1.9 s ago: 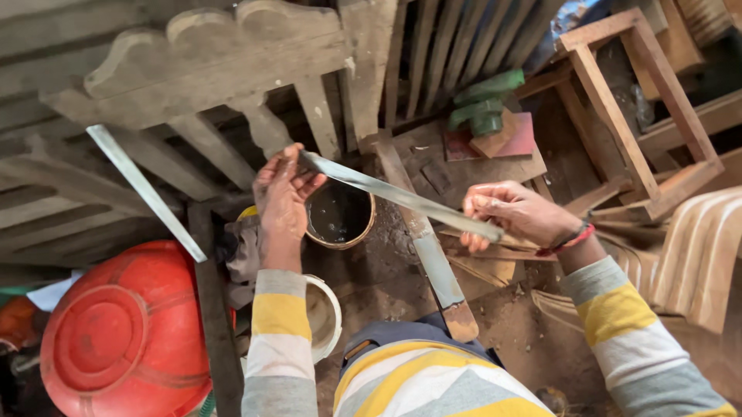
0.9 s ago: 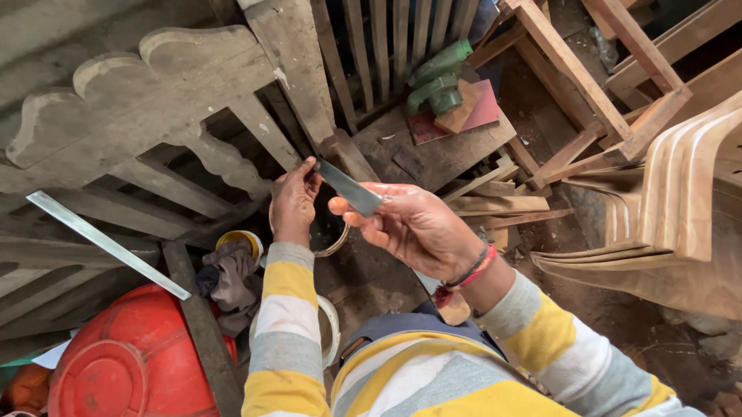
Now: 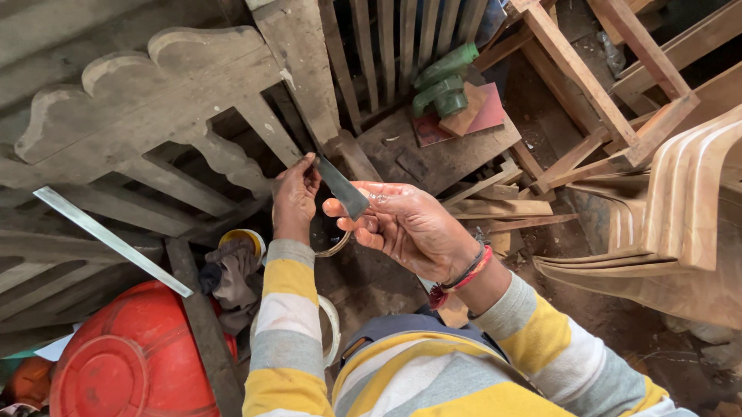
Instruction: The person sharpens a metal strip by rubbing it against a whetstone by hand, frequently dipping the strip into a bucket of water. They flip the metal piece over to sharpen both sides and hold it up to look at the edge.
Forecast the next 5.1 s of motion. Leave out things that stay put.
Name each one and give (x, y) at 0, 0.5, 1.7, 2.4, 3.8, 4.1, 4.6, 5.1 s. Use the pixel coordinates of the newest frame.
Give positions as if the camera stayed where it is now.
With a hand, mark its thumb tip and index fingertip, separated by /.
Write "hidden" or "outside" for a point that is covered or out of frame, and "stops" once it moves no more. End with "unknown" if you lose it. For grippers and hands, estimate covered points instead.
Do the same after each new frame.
long flat metal blade strip: (340, 185) (338, 186) (412, 191) (423, 180) (434, 162) (436, 163) (438, 159) (438, 155)
left hand: (309, 155)/(307, 159) (308, 156)/(306, 160) (340, 126)/(342, 128) (372, 112)/(365, 112) (433, 123)/(417, 128) (433, 123)/(417, 129) (435, 130)/(421, 121) (409, 111)/(422, 110)
right hand: (365, 194)/(336, 193) (362, 196)/(334, 190) (445, 218)/(427, 200) (459, 207)/(449, 217) (459, 202)/(454, 214) (463, 199)/(453, 215) (469, 193)/(453, 207) (470, 203)/(471, 189)

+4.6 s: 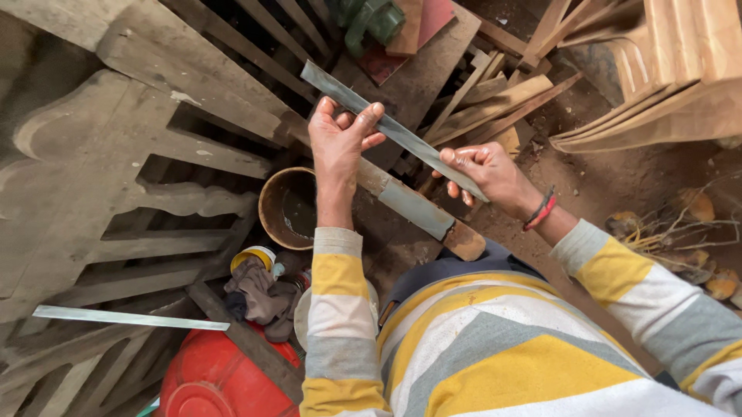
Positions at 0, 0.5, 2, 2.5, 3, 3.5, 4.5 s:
long flat metal blade strip: (397, 133) (394, 129) (450, 174) (438, 222) (416, 217) stops
left hand: (377, 105)/(359, 100) (339, 98)/(355, 85) (325, 204)/(339, 203) (388, 231)/(375, 215) (384, 225)/(375, 208) (381, 220)/(378, 205) (383, 217)/(383, 207)
right hand: (446, 155)/(437, 174) (451, 167)/(447, 148) (484, 215)/(475, 212) (473, 230)/(480, 252) (465, 242)/(446, 212) (474, 239)/(450, 221) (475, 232)/(460, 221)

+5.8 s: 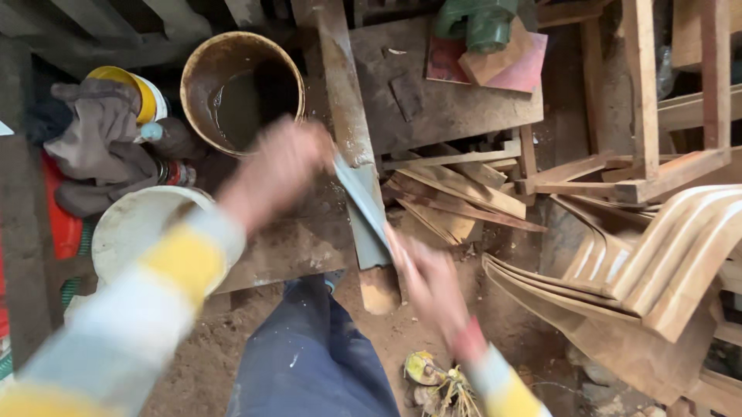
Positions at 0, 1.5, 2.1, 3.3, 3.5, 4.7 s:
long flat metal blade strip: (364, 204) (392, 304) (396, 336) (396, 320) (397, 265) (407, 343)
left hand: (322, 159)/(327, 167) (352, 264)/(365, 255) (351, 293)/(373, 275) (354, 286)/(377, 275) (359, 236)/(368, 235) (369, 300)/(387, 285)
right hand: (404, 259)/(395, 234) (437, 371)/(428, 351) (432, 388)/(420, 358) (432, 394)/(423, 364) (439, 337)/(425, 318) (430, 396)/(426, 373)

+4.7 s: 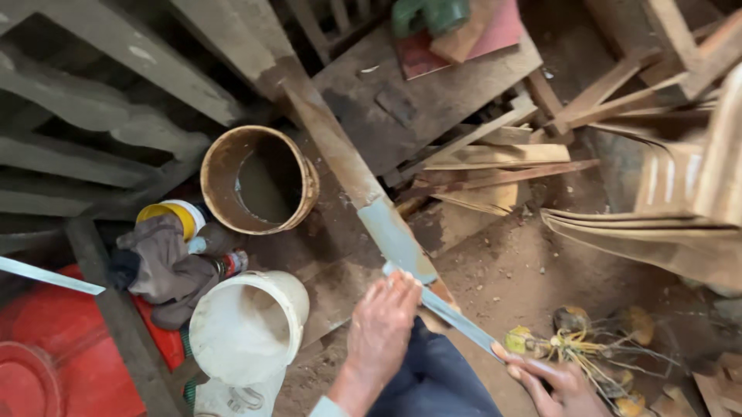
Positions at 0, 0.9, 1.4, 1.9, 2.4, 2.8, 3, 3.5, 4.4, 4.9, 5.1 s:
long flat metal blade strip: (454, 319) (362, 211) (411, 278) (435, 308) (351, 212) (389, 242) (353, 201) (389, 240) (347, 207) (367, 231) (361, 226)
left hand: (396, 296)/(406, 276) (310, 186)/(323, 181) (369, 266)/(378, 252) (381, 299)/(387, 291) (300, 191)/(313, 184) (337, 244)/(348, 234) (305, 182)/(314, 179) (336, 223)/(348, 218) (299, 188)/(305, 190) (315, 218)/(331, 209) (314, 214)/(324, 209)
right hand: (504, 357)/(492, 338) (406, 241)/(397, 226) (481, 322)/(465, 310) (502, 352)/(482, 329) (395, 239)/(385, 223) (451, 288)/(441, 274) (394, 232)/(386, 216) (450, 278)/(439, 265) (390, 235)/(383, 222) (420, 262)/(410, 247) (416, 261)/(404, 247)

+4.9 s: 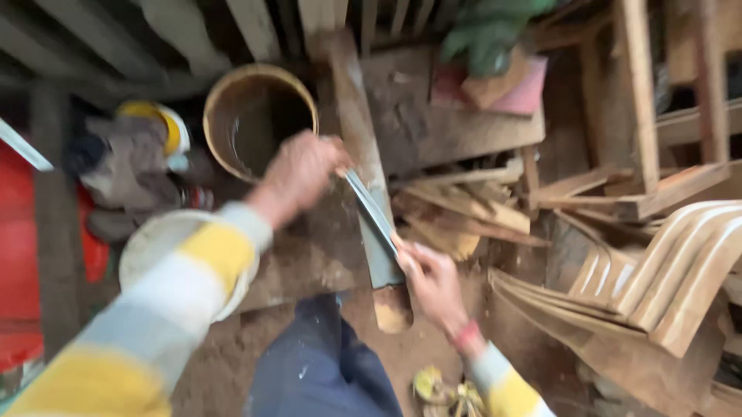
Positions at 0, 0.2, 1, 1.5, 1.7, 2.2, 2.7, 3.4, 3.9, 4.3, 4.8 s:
long flat metal blade strip: (370, 206) (365, 199) (385, 252) (360, 174) (384, 259) (365, 169) (375, 218) (379, 219) (399, 309) (363, 170) (384, 225)
left hand: (327, 169)/(346, 168) (328, 165)/(339, 165) (341, 223)/(350, 221) (325, 129)/(332, 129) (342, 227)/(348, 225) (328, 128)/(336, 129) (343, 179)/(351, 183) (342, 181)/(352, 184) (363, 274)/(374, 265) (330, 126)/(339, 126) (347, 193)/(359, 189)
right hand: (404, 257)/(399, 240) (400, 255)/(393, 238) (426, 310)/(419, 297) (388, 213)/(384, 194) (425, 308)/(416, 300) (392, 210)/(388, 192) (412, 280)/(406, 262) (418, 278)/(414, 262) (432, 346)/(426, 329) (391, 214)/(385, 195) (424, 285)/(420, 273)

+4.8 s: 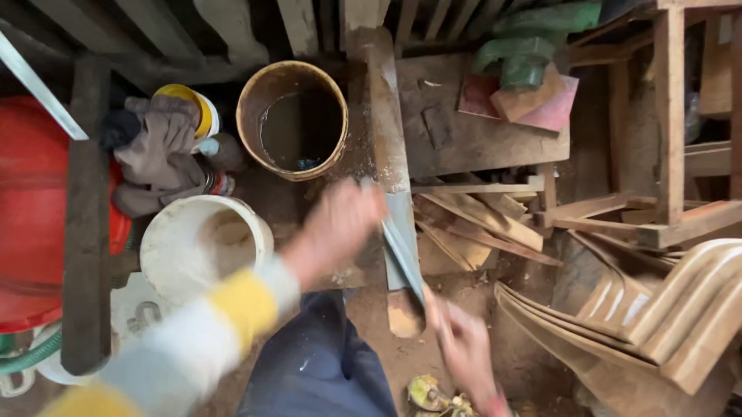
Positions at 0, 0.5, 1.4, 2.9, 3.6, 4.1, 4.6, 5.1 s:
long flat metal blade strip: (401, 253) (430, 209) (414, 189) (362, 139) (377, 147) (391, 159) (435, 215) (421, 233)
left hand: (369, 217)/(381, 215) (390, 180)/(385, 165) (389, 151)/(411, 129) (334, 101)/(337, 110) (347, 102)/(348, 113) (358, 111)/(353, 126) (430, 189)/(426, 200) (437, 223)/(420, 225)
right hand: (435, 318)/(431, 304) (453, 290)/(456, 258) (464, 265)/(429, 268) (369, 148)/(335, 139) (387, 157)/(349, 142) (404, 176)/(369, 163) (458, 300)/(435, 300) (438, 308)/(435, 319)

